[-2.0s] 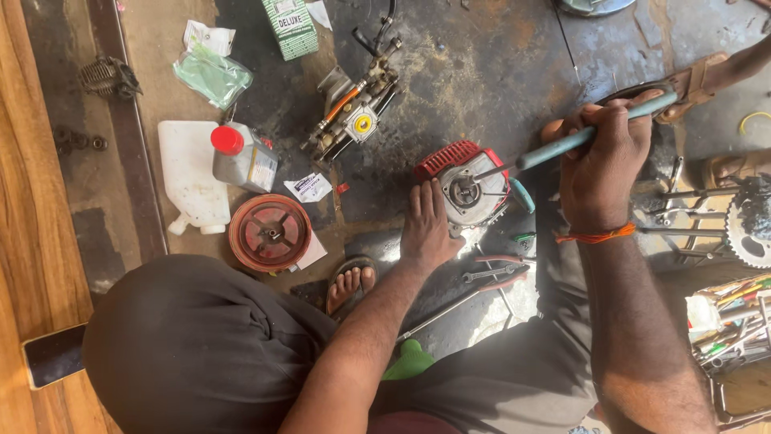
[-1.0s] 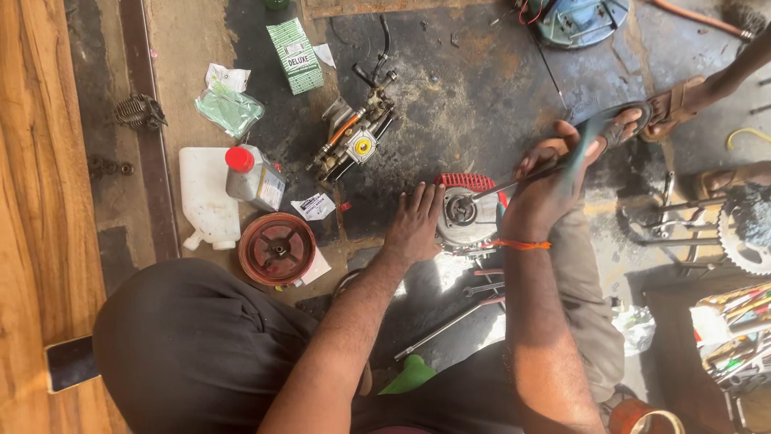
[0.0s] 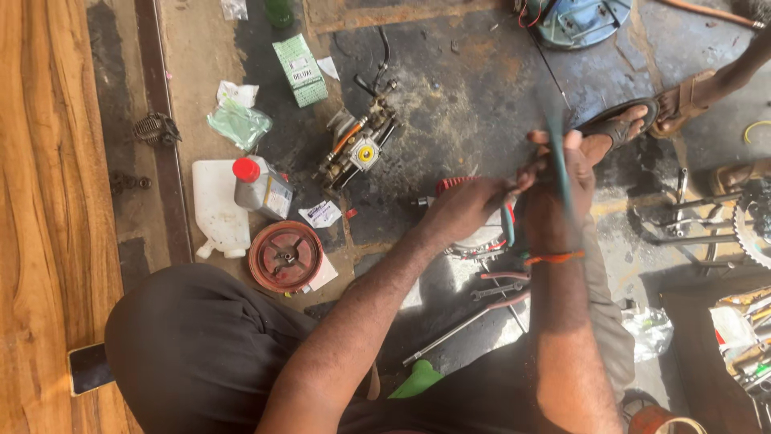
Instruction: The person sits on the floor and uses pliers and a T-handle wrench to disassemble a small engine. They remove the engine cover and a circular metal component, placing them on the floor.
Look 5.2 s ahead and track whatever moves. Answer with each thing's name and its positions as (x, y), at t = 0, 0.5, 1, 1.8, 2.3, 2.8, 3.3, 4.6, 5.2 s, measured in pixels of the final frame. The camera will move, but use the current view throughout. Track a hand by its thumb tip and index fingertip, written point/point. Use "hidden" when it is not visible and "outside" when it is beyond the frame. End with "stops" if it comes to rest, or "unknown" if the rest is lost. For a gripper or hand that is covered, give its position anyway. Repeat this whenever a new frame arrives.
T-handle socket wrench with teal grip: (554, 165) (540, 158) (545, 165) (558, 157) (568, 151) (615, 115) (671, 122) (572, 224) (595, 214)
small red and silver engine: (478, 231) (478, 231) (478, 231) (478, 231) (478, 231) (496, 219) (490, 218) (478, 225) (480, 223)
left hand: (507, 191)/(509, 184) (498, 190)/(507, 177) (507, 197)/(510, 177) (499, 197)/(507, 184) (488, 206)/(478, 180) (478, 212)/(477, 193) (473, 201)/(481, 191) (462, 267)/(439, 208) (468, 264)/(443, 209)
right hand: (574, 139)/(541, 134) (526, 178)/(590, 143) (553, 142)/(529, 133) (538, 172)/(542, 151) (556, 162)/(568, 133) (648, 112)/(603, 120) (714, 112)/(641, 142) (578, 192)/(530, 189) (545, 202)/(622, 184)

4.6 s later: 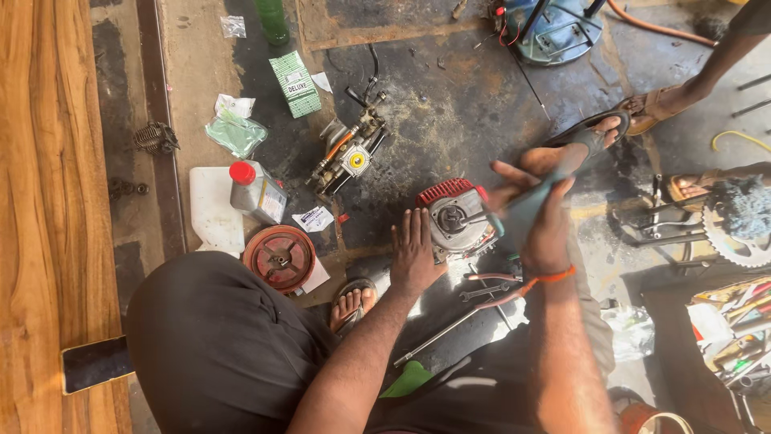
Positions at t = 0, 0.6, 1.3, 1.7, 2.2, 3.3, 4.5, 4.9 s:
T-handle socket wrench with teal grip: (534, 203) (548, 187) (545, 178) (530, 176) (517, 181) (665, 308) (618, 309) (618, 309)
small red and silver engine: (457, 221) (459, 220) (459, 219) (460, 216) (458, 216) (463, 220) (476, 215) (478, 213)
left hand: (446, 266)/(421, 210) (452, 263)/(425, 210) (453, 262)/(428, 208) (453, 261)/(428, 208) (455, 261)/(428, 207) (448, 235)/(459, 209) (462, 236)/(453, 219) (449, 225)/(451, 210)
right hand: (543, 180)/(500, 180) (512, 188)/(578, 168) (527, 193)/(577, 176) (538, 155)/(512, 154) (510, 182)/(553, 155) (709, 296)/(675, 302) (461, 242)/(469, 209) (460, 243)/(468, 210)

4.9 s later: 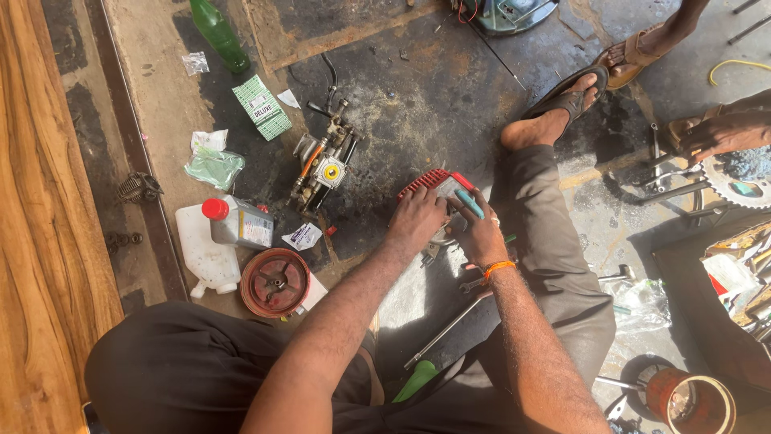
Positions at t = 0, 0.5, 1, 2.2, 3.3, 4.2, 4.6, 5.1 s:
left hand: (435, 217)/(434, 202) (438, 221)/(434, 206) (439, 225)/(434, 204) (446, 229)/(442, 205) (417, 187)/(421, 188) (433, 211)/(426, 194) stops

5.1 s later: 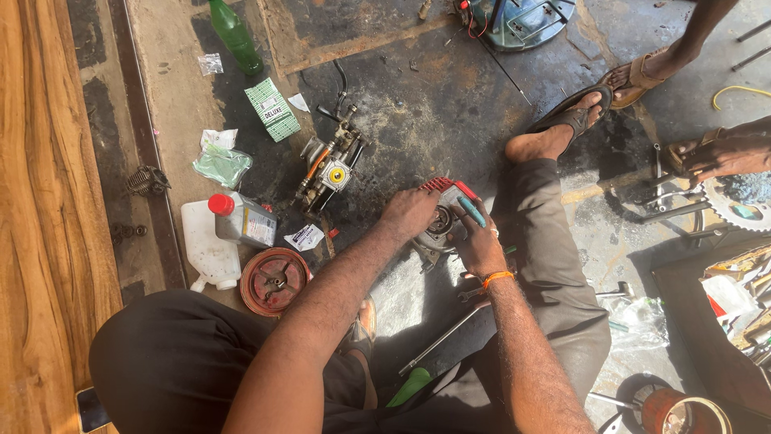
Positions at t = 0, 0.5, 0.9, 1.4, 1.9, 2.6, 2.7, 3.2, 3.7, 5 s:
circular metal clutch component: (441, 219) (442, 217) (443, 218) (438, 219) (439, 220) (426, 208) (423, 205) (417, 201) stops
left hand: (436, 218)/(427, 200) (435, 217)/(425, 202) (437, 214)/(430, 199) (424, 203)/(421, 205) (434, 221)/(429, 221) (417, 207)/(415, 209) (414, 205)/(412, 207) stops
right hand: (448, 238)/(454, 207) (448, 236)/(453, 206) (446, 237)/(452, 205) (447, 237)/(452, 206) (448, 238)/(452, 206) (449, 235)/(460, 208) (453, 235)/(467, 218) (436, 229)/(438, 223) (439, 228)/(433, 222) (426, 215)/(437, 216)

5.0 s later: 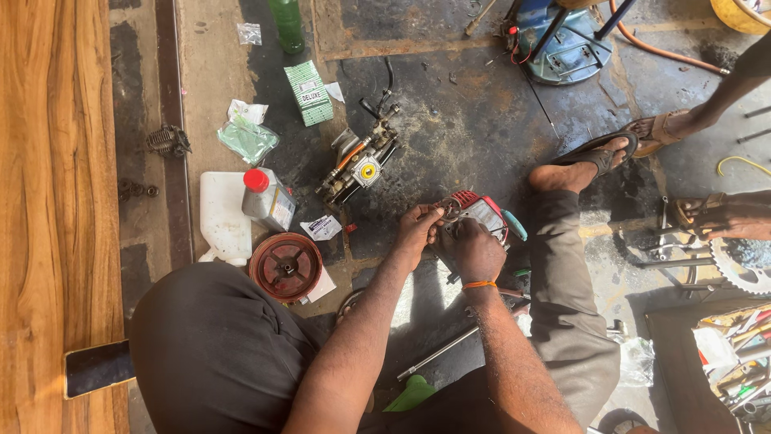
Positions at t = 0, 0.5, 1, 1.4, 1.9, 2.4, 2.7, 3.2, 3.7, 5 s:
circular metal clutch component: (448, 211) (449, 204) (463, 269) (412, 290) (383, 219) (422, 237) (432, 250) (487, 322) (479, 318) (434, 228)
metal carburetor with orange tube: (360, 163) (360, 163) (360, 163) (360, 163) (360, 163) (360, 163) (360, 163) (353, 163) (364, 156) (384, 190)
left hand: (440, 211)/(438, 212) (443, 211)/(441, 213) (454, 269)/(448, 269) (410, 284)/(405, 290) (374, 214)/(364, 222) (411, 232)/(407, 241) (426, 238)/(420, 252) (323, 160)/(343, 182) (346, 139)/(333, 152) (363, 181)/(355, 176)
right hand: (453, 227)/(464, 230) (490, 257)/(482, 257) (461, 279)/(444, 282) (413, 309)/(414, 309) (435, 299)/(442, 294) (463, 336)/(475, 290) (421, 264)/(438, 226) (484, 338)/(491, 318) (473, 334)/(487, 316) (432, 245)/(443, 219)

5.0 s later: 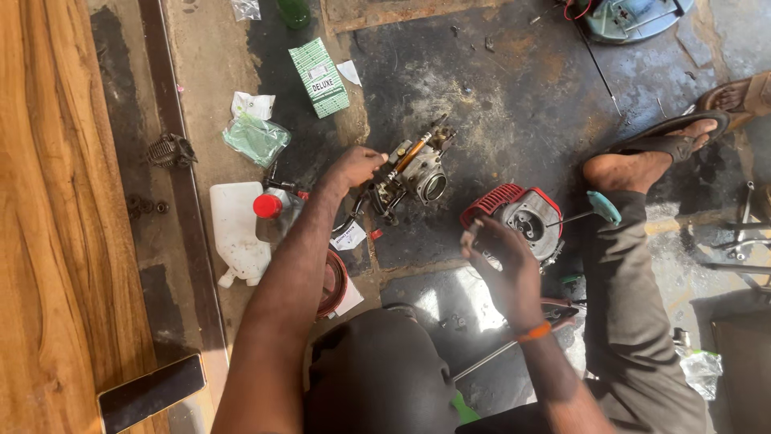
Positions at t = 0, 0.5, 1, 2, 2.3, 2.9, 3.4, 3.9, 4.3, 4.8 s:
small red and silver engine: (522, 222) (522, 222) (522, 222) (522, 222) (522, 222) (522, 222) (522, 222) (522, 222) (522, 222) (504, 216)
circular metal clutch component: (470, 239) (421, 184) (415, 181) (416, 183) (418, 182) (425, 181) (499, 291) (547, 324) (538, 294) (493, 211)
left hand: (389, 164)/(380, 156) (188, 373)/(219, 305) (206, 347)/(235, 311) (205, 348)/(237, 316) (203, 346)/(235, 317) (226, 343)/(259, 311) (522, 282)/(458, 273) (563, 303)/(546, 315) (543, 282)/(527, 282) (484, 205)/(474, 209)
right hand: (467, 254)/(480, 222) (414, 196)/(430, 173) (407, 193)/(425, 174) (407, 194)/(425, 176) (408, 194)/(427, 176) (419, 193)/(435, 178) (503, 309)/(499, 270) (557, 355)/(561, 295) (569, 293)/(568, 268) (500, 243)/(486, 244)

